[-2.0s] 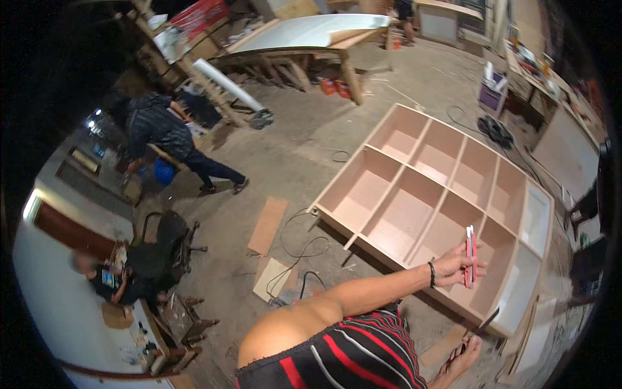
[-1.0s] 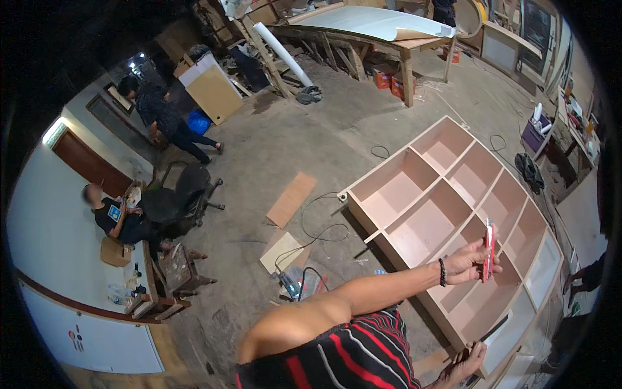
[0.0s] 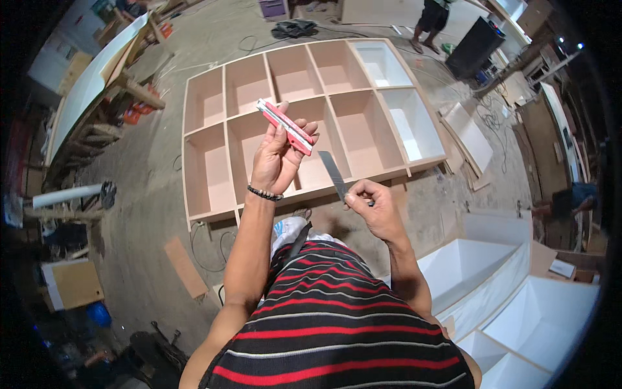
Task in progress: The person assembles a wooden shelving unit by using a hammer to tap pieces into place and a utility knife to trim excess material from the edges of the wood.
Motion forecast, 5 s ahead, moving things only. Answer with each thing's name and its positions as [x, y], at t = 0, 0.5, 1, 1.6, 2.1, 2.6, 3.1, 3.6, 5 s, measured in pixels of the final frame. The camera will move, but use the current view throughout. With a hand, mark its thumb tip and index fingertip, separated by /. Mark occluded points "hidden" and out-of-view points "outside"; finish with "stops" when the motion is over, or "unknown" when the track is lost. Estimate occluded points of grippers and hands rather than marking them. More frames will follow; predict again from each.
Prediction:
red utility knife: [285, 127] [325, 127] [349, 143] [360, 138] [368, 134] [374, 154] [381, 154] [378, 159] [389, 197]
snap-off knife blade with black slider: [334, 177] [348, 181] [354, 168] [370, 169] [372, 162] [375, 162] [385, 155] [383, 153] hidden
left hand: [277, 126]/[286, 106] [319, 124]/[331, 107] [347, 139]/[359, 126] [361, 136]/[369, 120] [369, 133]/[377, 117] [374, 159]/[383, 144] [381, 165]/[392, 155] [378, 165]/[389, 157] [382, 197]/[392, 195]
right hand: [347, 197]/[349, 200] [356, 202]/[356, 206] [366, 186]/[365, 184] [369, 196]/[395, 174] [366, 190]/[391, 168] [368, 189]/[386, 183] [382, 188]/[393, 178] [383, 184]/[392, 174] [378, 219]/[391, 217]

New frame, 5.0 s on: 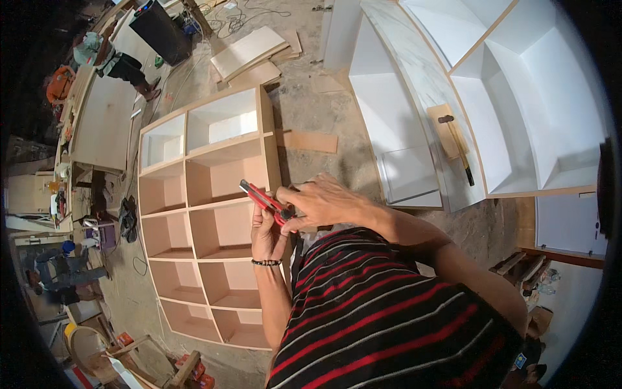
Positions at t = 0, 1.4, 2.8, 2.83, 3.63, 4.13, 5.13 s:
red utility knife: [266, 203] [281, 201] [285, 204] [285, 203] [268, 204] [342, 159] [363, 67]
left hand: [266, 211]/[268, 192] [279, 210]/[282, 196] [283, 209]/[284, 195] [283, 209]/[284, 194] [278, 212]/[270, 198] [310, 197]/[308, 177] [270, 153]/[262, 154]
right hand: [285, 222]/[287, 203] [295, 223]/[300, 206] [297, 225]/[299, 206] [297, 224]/[300, 206] [289, 222]/[289, 202] [349, 158]/[348, 167] [278, 130]/[280, 129]

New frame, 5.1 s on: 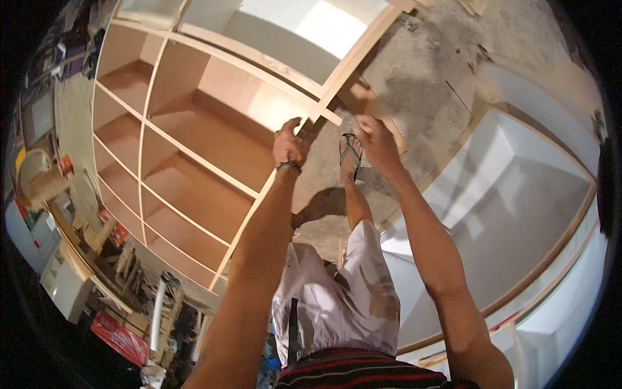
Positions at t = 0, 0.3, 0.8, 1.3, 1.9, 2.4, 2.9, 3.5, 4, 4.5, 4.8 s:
left hand: [312, 134]/[299, 119] [314, 125]/[308, 114] [318, 122]/[310, 113] [316, 121]/[312, 113] [320, 121]/[311, 116] [316, 105]/[314, 115] [316, 107]/[314, 115] [316, 107]/[313, 115] [320, 106]/[313, 116] [289, 188]/[273, 174] [280, 188]/[267, 173]
right hand: [358, 129]/[361, 121] [330, 118]/[333, 119] [403, 152]/[410, 146] [320, 114]/[325, 116] [318, 103]/[321, 109] [327, 95]/[328, 107] [321, 103]/[328, 113] [323, 107]/[327, 116] [338, 159]/[339, 155] [373, 204]/[377, 196] [399, 264]/[406, 253]

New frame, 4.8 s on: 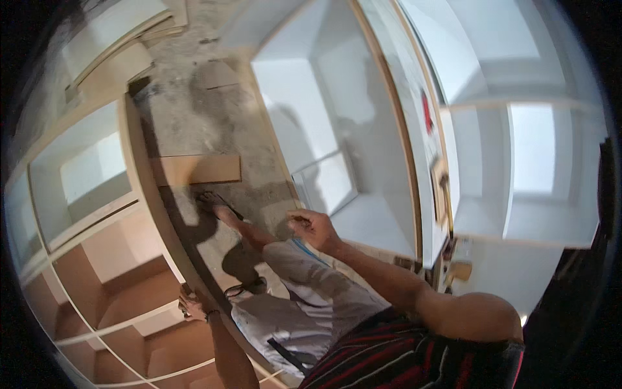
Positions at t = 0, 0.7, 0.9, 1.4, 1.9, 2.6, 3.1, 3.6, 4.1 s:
hammer with yellow and black handle: [447, 199] [451, 195] [467, 171] [160, 204] [151, 207] [149, 211] [152, 206] [223, 215] [198, 207]
left hand: [197, 287]/[181, 288] [190, 280]/[177, 278] [182, 270]/[167, 272] [160, 247]/[151, 244] [160, 248]/[152, 245] [163, 248]/[154, 245] [155, 234]/[147, 239] [138, 213]/[144, 221] [151, 223]/[143, 225]
right hand: [292, 225]/[289, 213] [451, 192]/[455, 191] [463, 173]/[467, 172] [163, 204]/[157, 195] [155, 207]/[147, 197] [155, 209]/[147, 201] [159, 209]/[153, 198] [228, 215]/[227, 205] [197, 209]/[207, 208]

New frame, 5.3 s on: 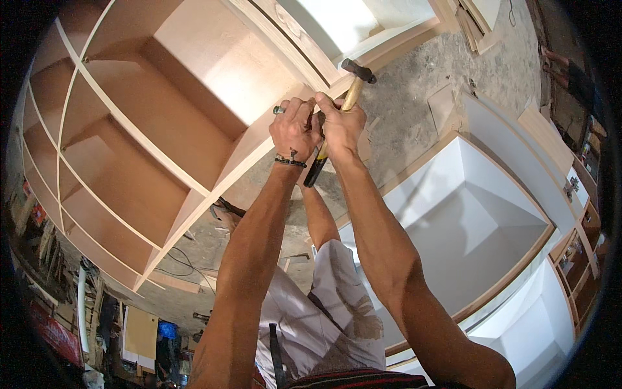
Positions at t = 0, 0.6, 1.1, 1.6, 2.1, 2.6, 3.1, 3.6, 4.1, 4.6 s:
red utility knife: [467, 326] [467, 326] [467, 326] [467, 326] [481, 332] [337, 191] [279, 111] [366, 93] [334, 100] [327, 106]
hammer with yellow and black handle: [343, 109] [454, 279] [448, 349] [446, 343] [436, 367] [436, 367] hidden hidden hidden hidden
left hand: [312, 115]/[314, 103] [289, 104]/[299, 89] [273, 85]/[270, 66] [263, 92]/[255, 90] [292, 121]/[279, 96] [331, 210]/[359, 184] [305, 137]/[308, 114] [379, 113]/[394, 93] [339, 118]/[352, 98] [325, 130]/[348, 111]
right hand: [319, 95]/[325, 103] [453, 278]/[461, 268] [442, 340]/[441, 338] [442, 336]/[444, 337] [469, 336]/[468, 331] [361, 235]/[337, 218] [311, 141]/[322, 126] [396, 143]/[404, 134] [366, 145]/[373, 125] [344, 134]/[332, 121]

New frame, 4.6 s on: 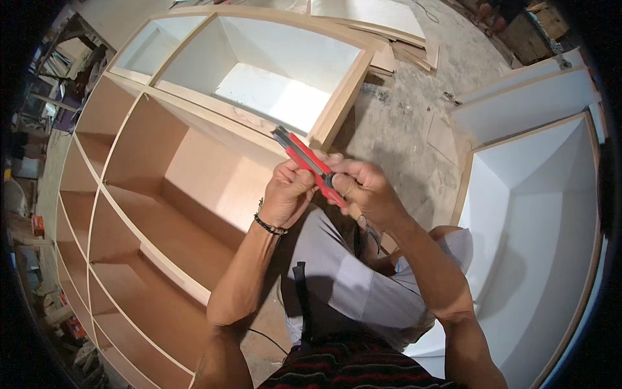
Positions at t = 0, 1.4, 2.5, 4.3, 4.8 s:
red utility knife: [310, 166] [351, 197] [340, 204] [326, 188] [331, 186]
left hand: [305, 174]/[324, 155] [292, 196]/[282, 190] [285, 212]/[270, 208] [283, 214]/[273, 208] [287, 212]/[272, 202]
right hand: [331, 177]/[320, 176] [347, 205]/[349, 188] [334, 212]/[332, 192] [322, 195]/[323, 178] [326, 187]/[331, 174]

